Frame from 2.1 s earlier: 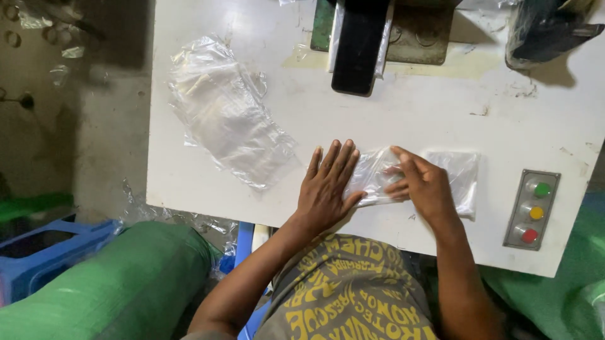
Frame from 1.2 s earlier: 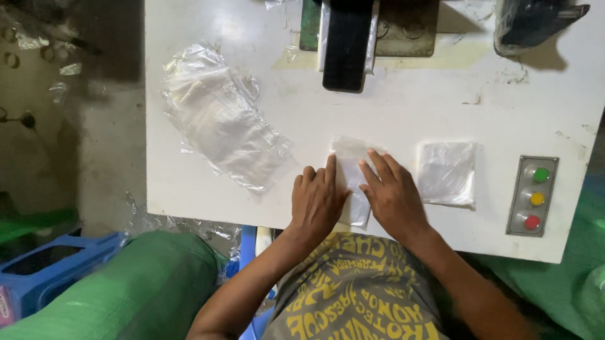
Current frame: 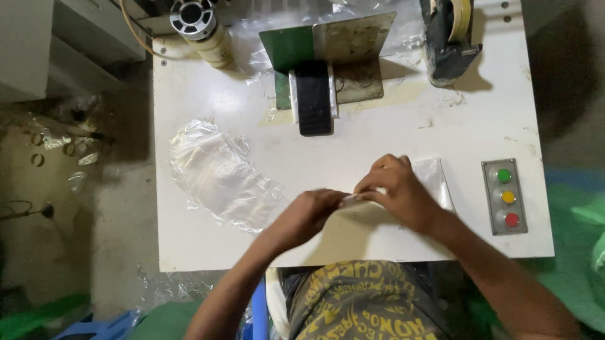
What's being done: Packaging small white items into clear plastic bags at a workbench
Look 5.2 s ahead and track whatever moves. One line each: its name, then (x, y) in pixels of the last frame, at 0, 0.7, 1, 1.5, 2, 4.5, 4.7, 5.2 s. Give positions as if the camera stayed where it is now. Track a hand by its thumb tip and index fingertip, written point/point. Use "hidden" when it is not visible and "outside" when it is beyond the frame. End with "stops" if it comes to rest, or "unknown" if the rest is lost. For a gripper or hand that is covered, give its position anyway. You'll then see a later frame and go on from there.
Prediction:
clear bag packed with folded white plastic: (352, 200) (356, 193) (371, 190) (381, 188) (423, 189) hidden hidden hidden
left hand: (340, 207)/(346, 195) (344, 213)/(358, 204) (359, 210)/(372, 203) (394, 216)/(399, 212) (407, 201)/(386, 174) (203, 111)/(239, 108) (211, 73)/(235, 97) (267, 34)/(270, 30)
right hand: (359, 201)/(356, 192) (473, 33)/(460, 44) (439, 108)/(433, 109) (401, 218)/(413, 214) (437, 206)/(458, 199) (499, 129)/(497, 106) (424, 76)/(419, 71) (376, 16)/(381, 19)

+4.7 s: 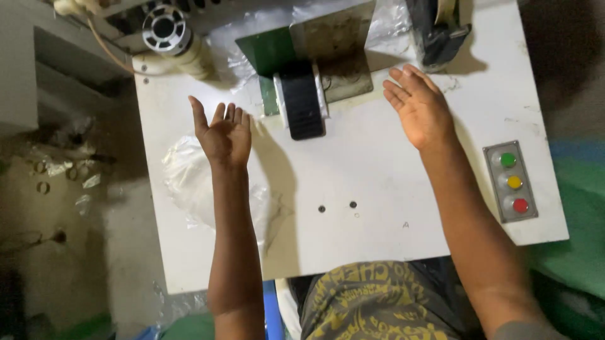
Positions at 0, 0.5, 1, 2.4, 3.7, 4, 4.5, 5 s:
bundle of small translucent white bags: hidden (235, 36) (194, 93) (364, 256) (343, 221) (371, 210) (315, 243) (325, 229)
bundle of small translucent white bags: hidden (362, 15) (437, 113) (422, 134) stops
left hand: (190, 101)/(220, 120) (247, 49)/(250, 44) (227, 96)/(200, 92) (328, 283)/(343, 291) (325, 221)/(313, 204) (260, 219)/(244, 210) (285, 235)/(291, 232) (307, 240)/(302, 210)
right hand: (410, 76)/(405, 70) (357, 16)/(362, 18) (439, 116)/(460, 115) (383, 262)/(376, 252) (347, 234)/(350, 206) (373, 221)/(373, 205) (320, 263)/(315, 241) (341, 236)/(343, 226)

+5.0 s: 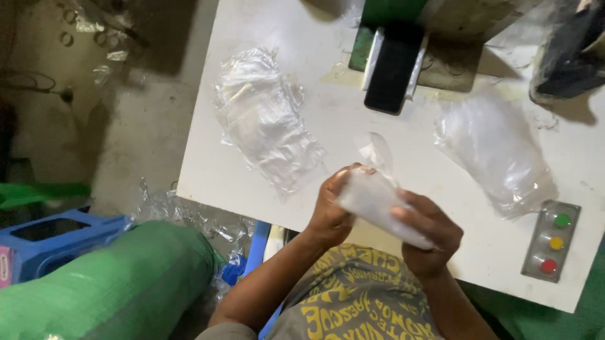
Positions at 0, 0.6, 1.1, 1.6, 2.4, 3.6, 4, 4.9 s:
bundle of small translucent white bags: (380, 203) (411, 166) (400, 185) (405, 183) (402, 208) (429, 167) (432, 193) (477, 231)
left hand: (366, 206)/(369, 175) (399, 206)/(412, 199) (392, 195)/(388, 161) (390, 205)/(386, 170) (382, 205)/(386, 178) (379, 181)/(412, 165) (389, 204)/(416, 197) (452, 219)/(459, 211)
right hand: (386, 216)/(394, 207) (410, 194)/(411, 193) (401, 184)/(391, 181) (391, 211)/(399, 183) (402, 200)/(405, 181) outside outside (461, 218)/(500, 206)

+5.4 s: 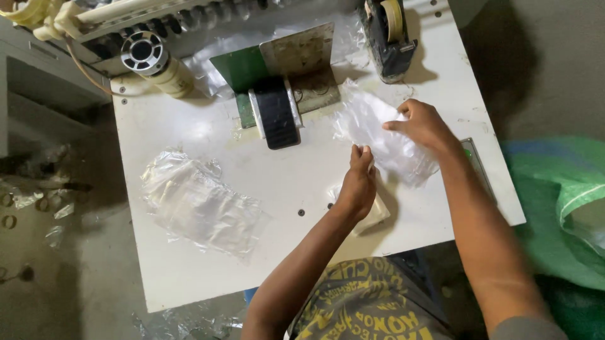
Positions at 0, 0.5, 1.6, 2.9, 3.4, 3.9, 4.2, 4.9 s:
bundle of small translucent white bags: (383, 134) (376, 132) (338, 262) (367, 175) (347, 210) (316, 193) (311, 180) (336, 208)
left hand: (367, 144)/(353, 147) (380, 146)/(352, 139) (313, 277)/(309, 251) (219, 231)/(220, 231) (297, 233)/(305, 224) (313, 210)/(309, 195) (341, 220)/(349, 207) (335, 220)/(309, 190)
right hand: (387, 124)/(401, 113) (381, 133)/(380, 126) (345, 254)/(328, 264) (355, 189)/(355, 177) (342, 217)/(330, 200) (325, 201)/(324, 188) (337, 207)/(333, 203) (347, 186)/(341, 169)

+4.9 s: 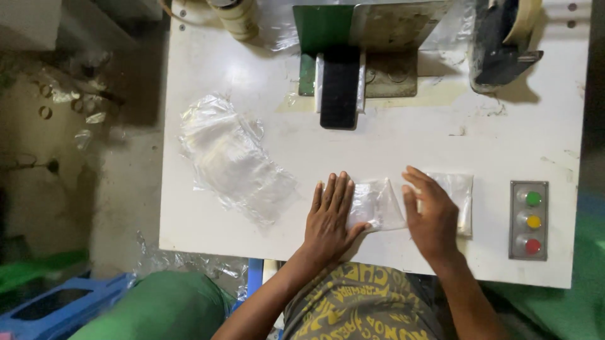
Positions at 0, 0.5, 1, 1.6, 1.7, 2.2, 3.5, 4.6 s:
bundle of small translucent white bags: (369, 205) (368, 199) (368, 218) (360, 241) (362, 241) (359, 171) (426, 218) outside
left hand: (368, 220)/(350, 181) (355, 209)/(351, 178) (363, 216)/(357, 204) (355, 225)/(357, 217) (356, 222)/(357, 216) (343, 198)/(364, 183) (417, 223)/(424, 220) (453, 245)/(455, 237)
right hand: (395, 191)/(394, 170) (372, 203)/(379, 169) (371, 217)/(372, 205) (369, 224)/(370, 228) (371, 220)/(370, 224) (534, 47)/(541, 43) (419, 222)/(443, 213) outside

